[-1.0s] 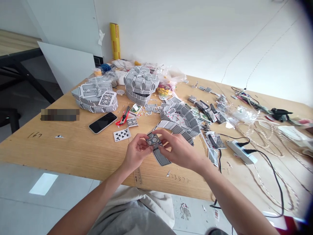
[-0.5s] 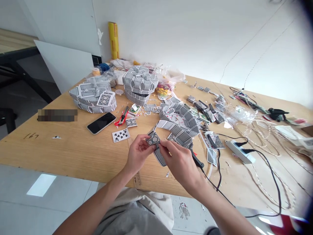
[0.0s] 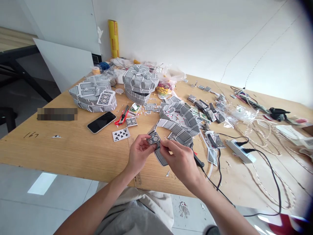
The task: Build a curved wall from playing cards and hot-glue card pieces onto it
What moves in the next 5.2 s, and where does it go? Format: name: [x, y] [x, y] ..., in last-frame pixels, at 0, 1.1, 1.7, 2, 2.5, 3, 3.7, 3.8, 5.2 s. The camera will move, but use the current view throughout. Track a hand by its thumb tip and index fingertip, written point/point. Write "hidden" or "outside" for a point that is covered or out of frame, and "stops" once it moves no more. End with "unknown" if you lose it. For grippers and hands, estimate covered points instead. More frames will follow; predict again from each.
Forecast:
black and red hot glue gun: [198, 161] [198, 161] [198, 161] [198, 161] [198, 161] [183, 156] [152, 168] [144, 167] [132, 129]
small folded playing card piece: [154, 139] [155, 141] [156, 142] [150, 143] [147, 132] [149, 130] [155, 125] [157, 125] [162, 140]
curved wall strip of playing cards: [174, 129] [175, 128] [176, 128] [178, 129] [178, 128] [174, 125] [178, 141] [179, 140] [172, 127]
left hand: [158, 145]/[151, 139] [158, 146]/[152, 140] [156, 148]/[150, 141] [150, 148]/[142, 140] [191, 190]/[196, 182] [198, 169]/[197, 169] [150, 187]/[152, 186] [144, 184]/[141, 184] [137, 134]/[135, 143]
right hand: [163, 145]/[160, 151] [160, 146]/[151, 138] [158, 148]/[150, 140] [152, 148]/[148, 140] [149, 137]/[145, 132] [151, 136]/[146, 128] [161, 129]/[154, 123] [163, 130]/[156, 124] [168, 144]/[159, 139]

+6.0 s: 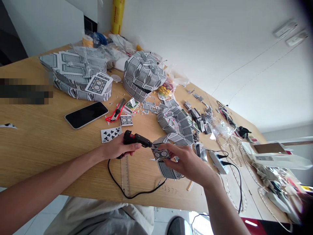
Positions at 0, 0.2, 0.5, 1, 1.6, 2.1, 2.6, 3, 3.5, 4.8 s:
black and red hot glue gun: [135, 139] [135, 140] [133, 141] [130, 141] [129, 141] [129, 142] [129, 141] [129, 141] [127, 143] [128, 136]
left hand: [144, 146]/[133, 152] [144, 146]/[134, 152] [143, 146]/[135, 152] [144, 146]/[136, 151] [144, 147]/[136, 151] [143, 148]/[136, 152] [142, 147]/[137, 151] [142, 146]/[135, 151] [141, 148]/[135, 151] [137, 140]/[132, 144]

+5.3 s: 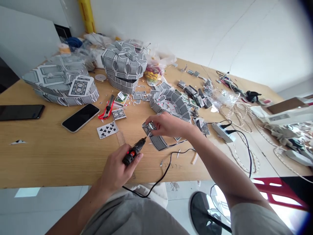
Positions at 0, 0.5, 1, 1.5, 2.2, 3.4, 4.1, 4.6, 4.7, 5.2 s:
black and red hot glue gun: [134, 152] [142, 148] [142, 148] [142, 149] [141, 151] [144, 149] [108, 115] [108, 117] [110, 116] [105, 114]
left hand: [140, 154]/[131, 161] [147, 150]/[138, 155] [147, 150]/[138, 156] [146, 151]/[137, 157] [146, 152]/[138, 159] [148, 150]/[141, 154] [114, 119]/[113, 124] [113, 120]/[114, 125] [113, 120]/[114, 125] [110, 118]/[112, 122]

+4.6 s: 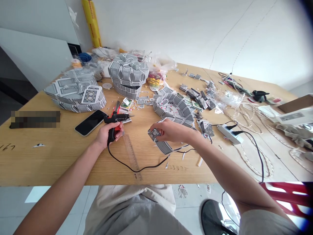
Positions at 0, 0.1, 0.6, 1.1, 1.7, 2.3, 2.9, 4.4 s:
small folded playing card piece: [155, 134] [155, 134] [155, 133] [154, 134] [154, 134] [149, 131] [147, 133] [147, 133]
curved wall strip of playing cards: [166, 146] [166, 146] [166, 147] [165, 147] [166, 146] [180, 124] stops
right hand: [158, 138]/[150, 133] [158, 138]/[150, 133] [159, 138]/[150, 133] [157, 138]/[150, 133] [157, 138]/[150, 134] [152, 135]/[146, 130] [150, 136]/[145, 131] [149, 136]/[145, 132]

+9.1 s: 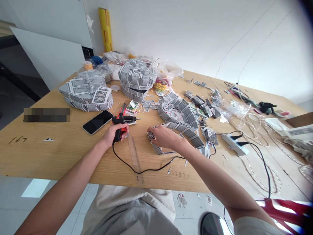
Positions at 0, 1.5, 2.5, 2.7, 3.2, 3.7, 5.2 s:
black and red hot glue gun: [123, 121] [122, 121] [141, 150] [145, 149] [146, 149] [146, 150] [137, 135]
small folded playing card piece: [151, 136] [158, 133] [161, 131] [161, 132] [160, 132] [159, 132] [158, 139]
curved wall strip of playing cards: [183, 129] [165, 148] [168, 146] [168, 147] [167, 148] [167, 148] [166, 154]
left hand: [128, 125]/[127, 130] [127, 124]/[127, 131] [147, 155]/[138, 160] [151, 153]/[143, 157] [151, 152]/[146, 157] [149, 152]/[144, 157] [143, 140]/[139, 147]
right hand: [155, 139]/[150, 134] [162, 138]/[156, 132] [164, 135]/[158, 130] [164, 136]/[158, 131] [163, 136]/[157, 131] [163, 137]/[157, 131] [161, 144]/[155, 138]

